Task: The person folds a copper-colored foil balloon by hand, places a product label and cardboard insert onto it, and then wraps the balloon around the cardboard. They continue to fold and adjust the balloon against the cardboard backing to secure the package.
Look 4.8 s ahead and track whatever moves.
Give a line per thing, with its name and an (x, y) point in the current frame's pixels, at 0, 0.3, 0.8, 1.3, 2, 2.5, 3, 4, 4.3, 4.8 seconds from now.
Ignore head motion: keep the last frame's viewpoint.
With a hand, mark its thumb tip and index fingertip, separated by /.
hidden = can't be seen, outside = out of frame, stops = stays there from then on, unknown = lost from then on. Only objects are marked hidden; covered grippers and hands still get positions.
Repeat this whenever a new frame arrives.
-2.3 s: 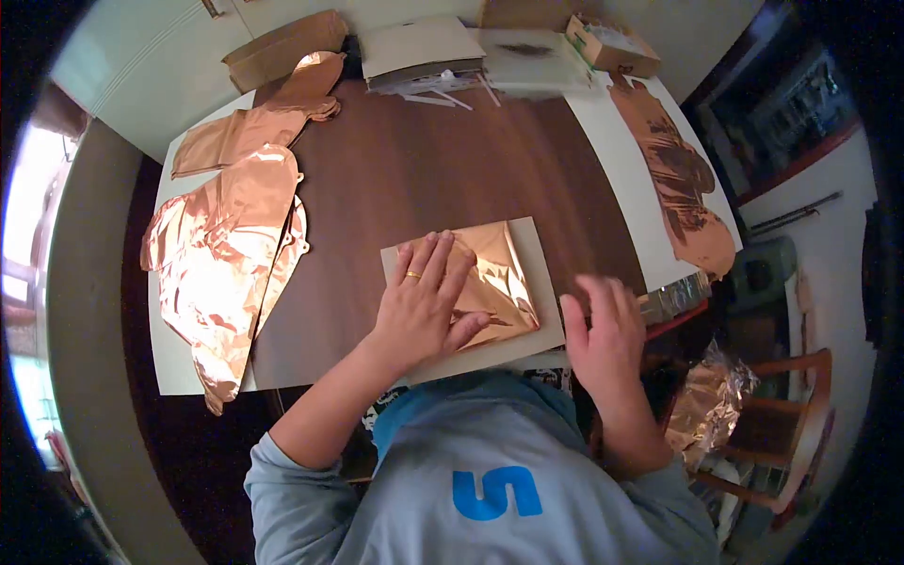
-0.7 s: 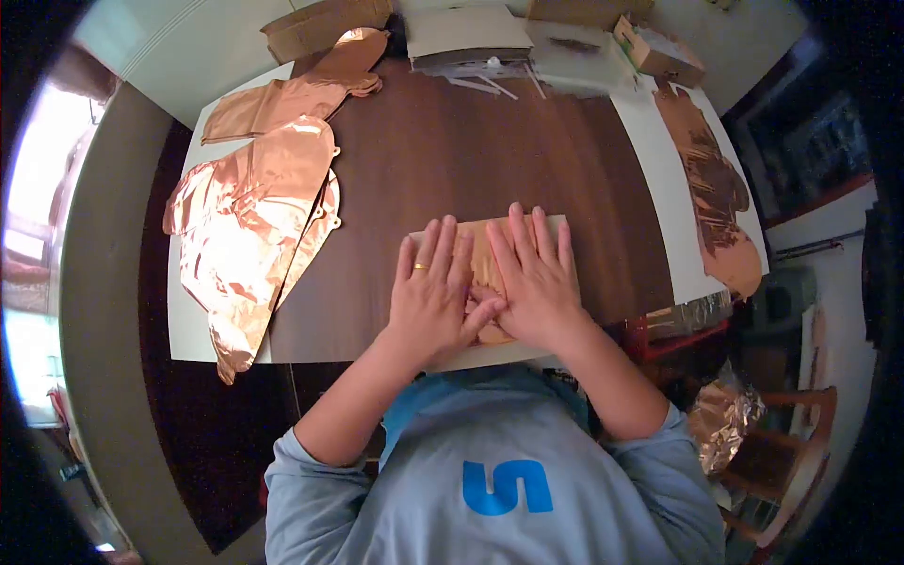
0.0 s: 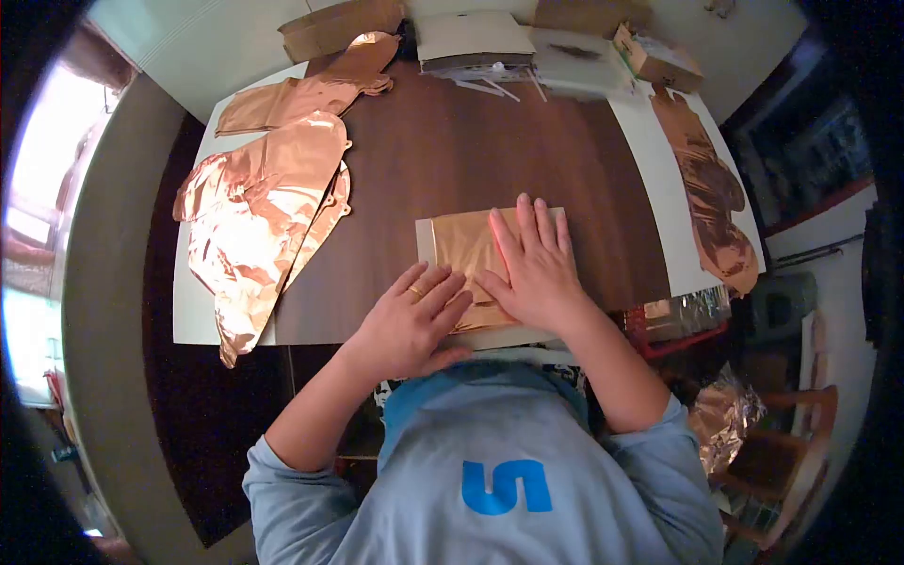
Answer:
copper foil balloon: (484, 268) (487, 266) (487, 262) (494, 250) (495, 259) (503, 256) (503, 244) (498, 240) (502, 247) (501, 249)
cardboard backing card: (494, 281) (494, 281) (494, 281) (494, 281) (659, 181) (487, 265) stops
left hand: (462, 349)/(471, 295) (457, 334)/(470, 301) (451, 312)/(471, 269) (445, 285)/(463, 251) (445, 288)/(464, 260) (458, 293)/(471, 260) (449, 289)/(461, 256) (452, 293)/(467, 263) (452, 300)/(469, 265) (456, 300)/(470, 261)

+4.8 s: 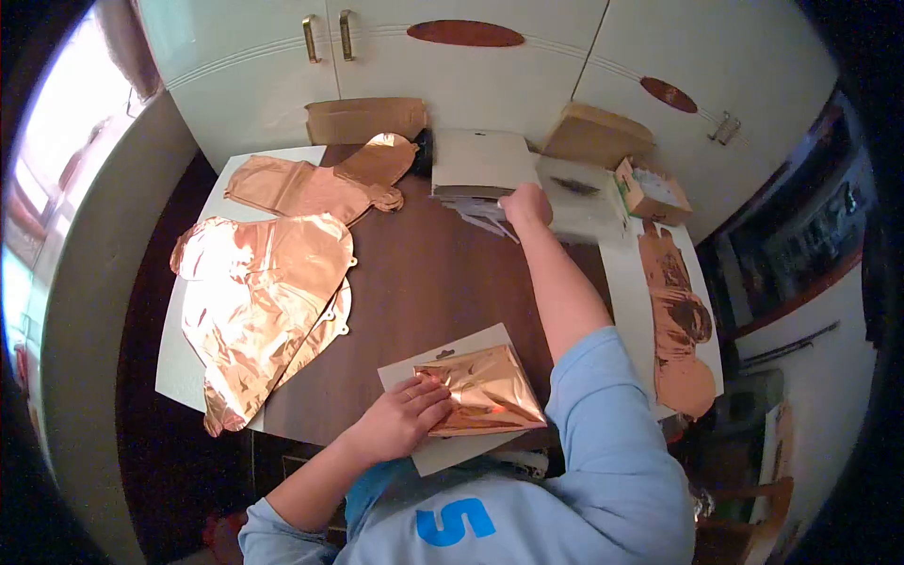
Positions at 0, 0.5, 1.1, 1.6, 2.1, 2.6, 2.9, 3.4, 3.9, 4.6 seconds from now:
copper foil balloon: (479, 391) (479, 388) (475, 386) (486, 389) (489, 395) (477, 404) (456, 400) (446, 401) (443, 401) (458, 401)
small white ribbon roll with straw: (503, 203) (568, 284) (512, 356) (464, 409) hidden hidden hidden hidden hidden hidden
left hand: (434, 428)/(451, 398) (437, 426)/(447, 402) (432, 405)/(445, 387) (432, 397)/(444, 386) (447, 433)/(456, 411) (445, 461)/(444, 403) (434, 435)/(410, 366) (432, 437)/(410, 373) (390, 421)/(378, 372) (442, 430)/(421, 372)
right hand: (506, 201)/(517, 199) (574, 276)/(570, 280) (490, 432)/(490, 398) (499, 432)/(496, 419) (498, 373)/(535, 334) (479, 394)/(482, 353) (453, 391)/(458, 345) (447, 397)/(453, 347) (446, 398)/(452, 347) (515, 364)/(515, 321)

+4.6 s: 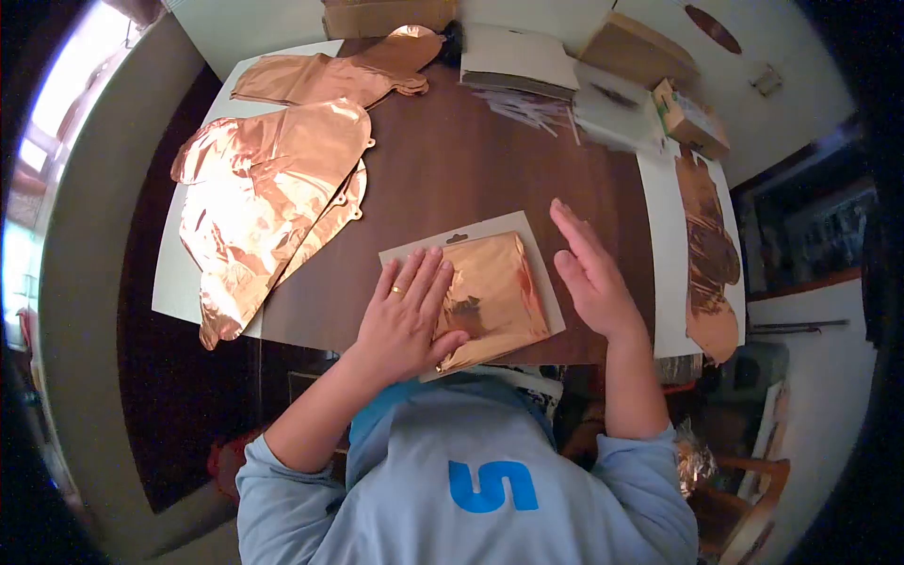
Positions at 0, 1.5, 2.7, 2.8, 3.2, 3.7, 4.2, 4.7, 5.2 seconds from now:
copper foil balloon: (484, 299) (491, 339) (496, 329) (494, 329) (493, 328) (487, 325) (479, 327) (484, 329) (504, 329)
cardboard backing card: (473, 295) (491, 326) stops
left hand: (464, 335)/(444, 263) (467, 299)/(465, 271) (492, 349)/(470, 286) (495, 363)/(468, 288) (486, 357)/(471, 283) (472, 362)/(452, 290) (451, 352)/(425, 280) (481, 358)/(469, 287) (482, 362)/(472, 290)
right hand: (554, 259)/(555, 209) (520, 375)/(505, 389) (515, 371)/(498, 384) (514, 390)/(506, 407) (467, 339)/(475, 285) (487, 337)/(507, 269) (484, 338)/(507, 270) (489, 334)/(506, 270) (547, 397)/(545, 396)

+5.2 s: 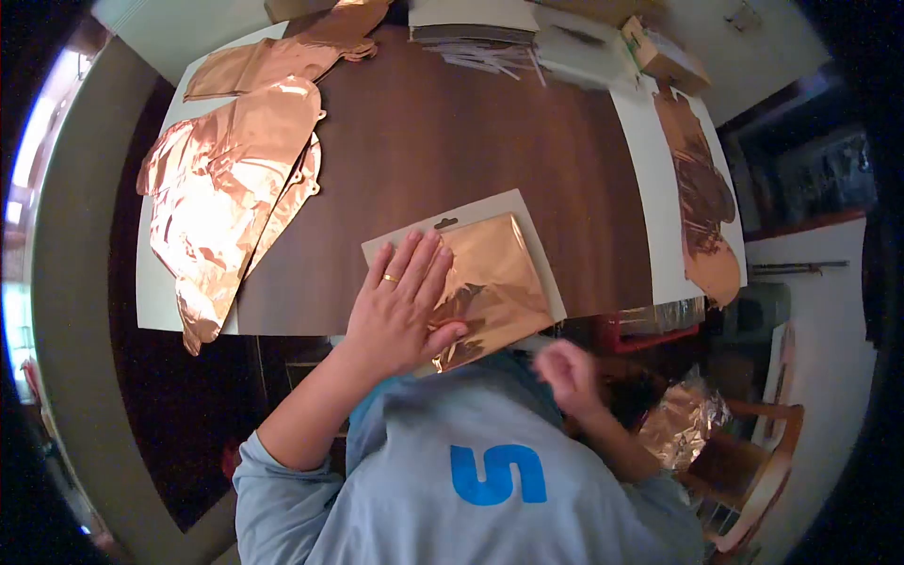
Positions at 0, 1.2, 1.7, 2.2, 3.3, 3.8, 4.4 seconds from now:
copper foil balloon: (483, 288) (475, 288) (473, 280) (463, 278) (469, 231) (482, 194) (487, 183)
left hand: (464, 327)/(443, 250) (432, 305)/(431, 235) (424, 288)/(419, 208) (420, 354)/(428, 284) (415, 291)/(407, 257) (484, 276)/(464, 245) (454, 254)/(448, 231)
right hand: (542, 357)/(541, 356) (501, 319)/(475, 320) (544, 345)/(538, 347) (493, 356)/(483, 281) (523, 249)/(527, 244) (550, 178)/(564, 195) (536, 150)/(552, 163)

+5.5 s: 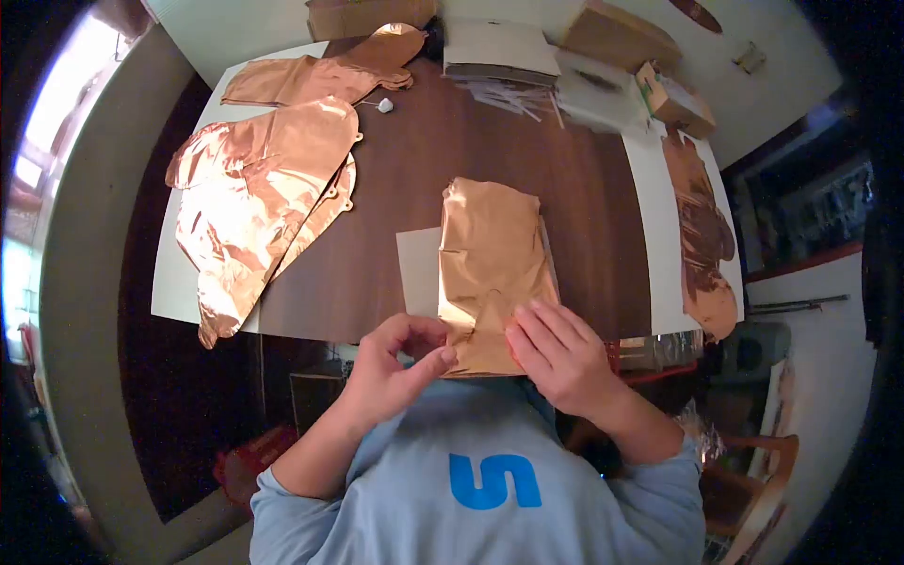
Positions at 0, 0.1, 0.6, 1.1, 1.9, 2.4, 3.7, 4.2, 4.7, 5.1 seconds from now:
copper foil balloon: (492, 275) (488, 284) (477, 289) (485, 270) (479, 289) (476, 287) (482, 263) (484, 264) stops
left hand: (448, 353)/(443, 336) (446, 360)/(438, 327) (455, 395)/(442, 335) (445, 360)/(428, 297) (440, 372)/(442, 347) (453, 365)/(455, 344) (442, 346)/(451, 338) (450, 356)/(455, 337) (443, 345)/(453, 339) (436, 347)/(446, 339)
right hand: (520, 353)/(517, 329) (514, 360)/(514, 338) (522, 360)/(519, 335) (542, 354)/(552, 317) (528, 349)/(522, 361) (540, 350)/(555, 360) (528, 345)/(525, 322) (524, 350)/(525, 324) (531, 349)/(527, 324) (538, 352)/(533, 331)

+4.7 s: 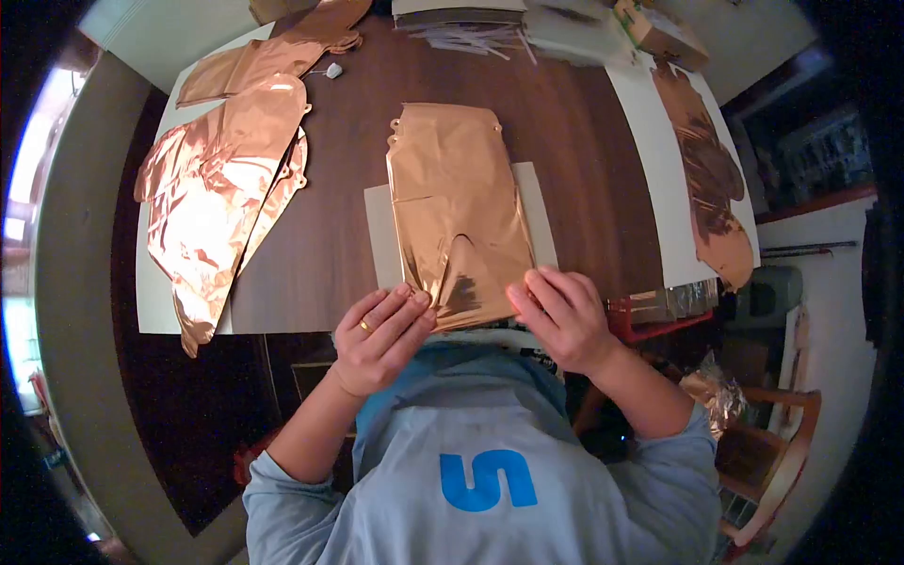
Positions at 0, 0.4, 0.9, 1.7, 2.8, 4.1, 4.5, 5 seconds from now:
copper foil balloon: (456, 220) (463, 224) (465, 225) (469, 205) (444, 180) (455, 209) (437, 198) (456, 196)
cardboard backing card: (460, 240) (460, 240) (460, 240) (460, 240) (460, 240) (485, 191) (565, 185) (466, 258)
left hand: (421, 323)/(430, 315) (414, 325)/(422, 317) (371, 265)/(392, 235) (425, 334)/(442, 308) (514, 322)/(499, 236) (448, 324)/(461, 287) (441, 302)/(446, 259) (473, 306)/(479, 260)
right hand: (525, 317)/(516, 289) (532, 321)/(523, 296) (568, 270)/(559, 240) (491, 345)/(470, 301) (528, 299)/(503, 253) (549, 137)/(554, 143) (627, 154)/(630, 163) (556, 192)/(564, 162)

